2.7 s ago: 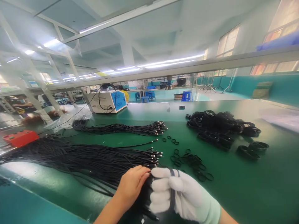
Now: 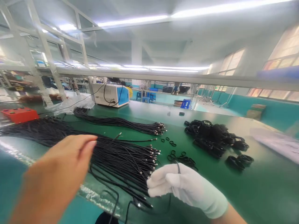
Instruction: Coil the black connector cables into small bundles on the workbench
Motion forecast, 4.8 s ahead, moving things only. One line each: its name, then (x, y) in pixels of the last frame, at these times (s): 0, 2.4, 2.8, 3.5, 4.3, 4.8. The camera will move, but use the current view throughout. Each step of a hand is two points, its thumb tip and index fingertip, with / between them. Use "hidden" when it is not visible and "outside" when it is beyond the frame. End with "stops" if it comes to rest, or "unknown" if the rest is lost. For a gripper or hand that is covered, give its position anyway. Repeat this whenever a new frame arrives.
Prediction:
black connector cable: (135, 202) (175, 173) (165, 180) (173, 171) (163, 188) (169, 169)
right hand: (171, 181)/(156, 180) (172, 157)/(162, 156) (164, 168)/(153, 169) (180, 158)/(167, 154) (169, 183)/(159, 180) (167, 159)/(160, 153)

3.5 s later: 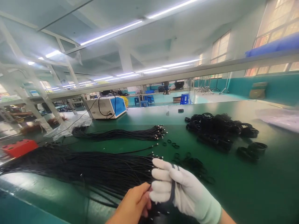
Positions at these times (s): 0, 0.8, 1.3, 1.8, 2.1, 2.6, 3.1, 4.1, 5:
black connector cable: (173, 187) (164, 214) (170, 184) outside (163, 194) (163, 196) (157, 218) (157, 216) outside
left hand: (153, 192)/(157, 199) (159, 187)/(161, 189) (155, 204)/(158, 208) (153, 197)/(158, 199) (142, 208)/(150, 209) (151, 211)/(151, 222) (154, 202)/(151, 197) (149, 200)/(154, 199) (157, 220)/(168, 203)
right hand: (175, 174)/(161, 169) (165, 210)/(157, 204) (164, 173)/(157, 166) (154, 219)/(147, 215) (160, 182)/(152, 175) (157, 186)/(150, 178) (150, 217)/(145, 213) (155, 218)/(144, 219) outside

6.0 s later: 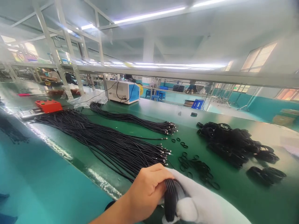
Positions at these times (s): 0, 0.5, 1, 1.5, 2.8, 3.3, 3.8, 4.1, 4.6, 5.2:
black connector cable: (171, 198) (176, 183) (172, 184) (175, 179) (208, 164) (197, 165) (187, 172) (186, 175) (182, 174) (197, 181)
small black elastic band: hidden hidden hidden hidden (185, 166) (187, 163) (178, 175) (180, 176) (178, 175) (190, 173)
left hand: (166, 181)/(179, 186) (169, 173)/(174, 167) (169, 175)/(169, 173) (172, 193)/(172, 193) (183, 167)/(184, 168) (188, 160)/(185, 165) (172, 182)/(174, 184) (179, 185)/(184, 166) (176, 175)/(181, 179) (189, 168)/(183, 165)
right hand: (176, 217)/(161, 183) (174, 189)/(163, 181) (166, 186)/(161, 183) (173, 171)/(170, 178) (203, 157)/(199, 153) (192, 159)/(190, 156) (188, 182)/(182, 169) (184, 183)/(175, 164) (179, 179)/(176, 166) (204, 191)/(186, 170)

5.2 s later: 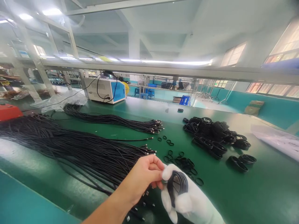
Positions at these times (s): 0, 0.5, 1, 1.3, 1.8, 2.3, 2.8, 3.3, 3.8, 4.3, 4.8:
black connector cable: (178, 187) (176, 189) (164, 173) (161, 179) (166, 178) (164, 176) (179, 159) (238, 149) (242, 159) stops
small black elastic band: (170, 182) (174, 184) (170, 180) (167, 177) (163, 174) (162, 172) hidden hidden hidden hidden hidden
left hand: (169, 175)/(164, 171) (170, 176)/(180, 168) (156, 166)/(164, 159) (154, 167)/(164, 165) (158, 172)/(165, 162) (159, 174)/(163, 163) (149, 151)/(150, 150) unknown
right hand: (181, 206)/(166, 178) (179, 186)/(160, 182) (164, 184)/(157, 167) (161, 188)/(152, 173) (169, 168)/(155, 174) (163, 176)/(157, 173) (180, 163)/(177, 153) (235, 146)/(239, 145) (232, 130)/(233, 126) (155, 172)/(157, 161) unknown

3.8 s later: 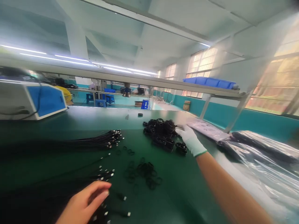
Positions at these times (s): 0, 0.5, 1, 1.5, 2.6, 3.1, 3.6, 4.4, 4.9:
black connector cable: hidden hidden (54, 191) (63, 212) (124, 208) outside outside outside outside
left hand: (112, 191)/(114, 190) outside (57, 183)/(56, 178) (36, 213)/(59, 203) outside outside unknown
right hand: (175, 129)/(175, 126) (110, 210)/(114, 189) unknown

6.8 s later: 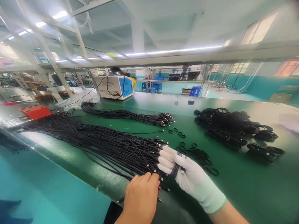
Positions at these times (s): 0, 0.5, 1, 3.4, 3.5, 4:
black connector cable: (176, 167) (165, 187) (167, 194) (173, 198) (170, 195) (168, 180)
left hand: (153, 181)/(158, 184) (164, 186)/(156, 180) (163, 176)/(161, 179) (163, 184)/(177, 185) (161, 180)/(174, 183) (159, 170)/(171, 170)

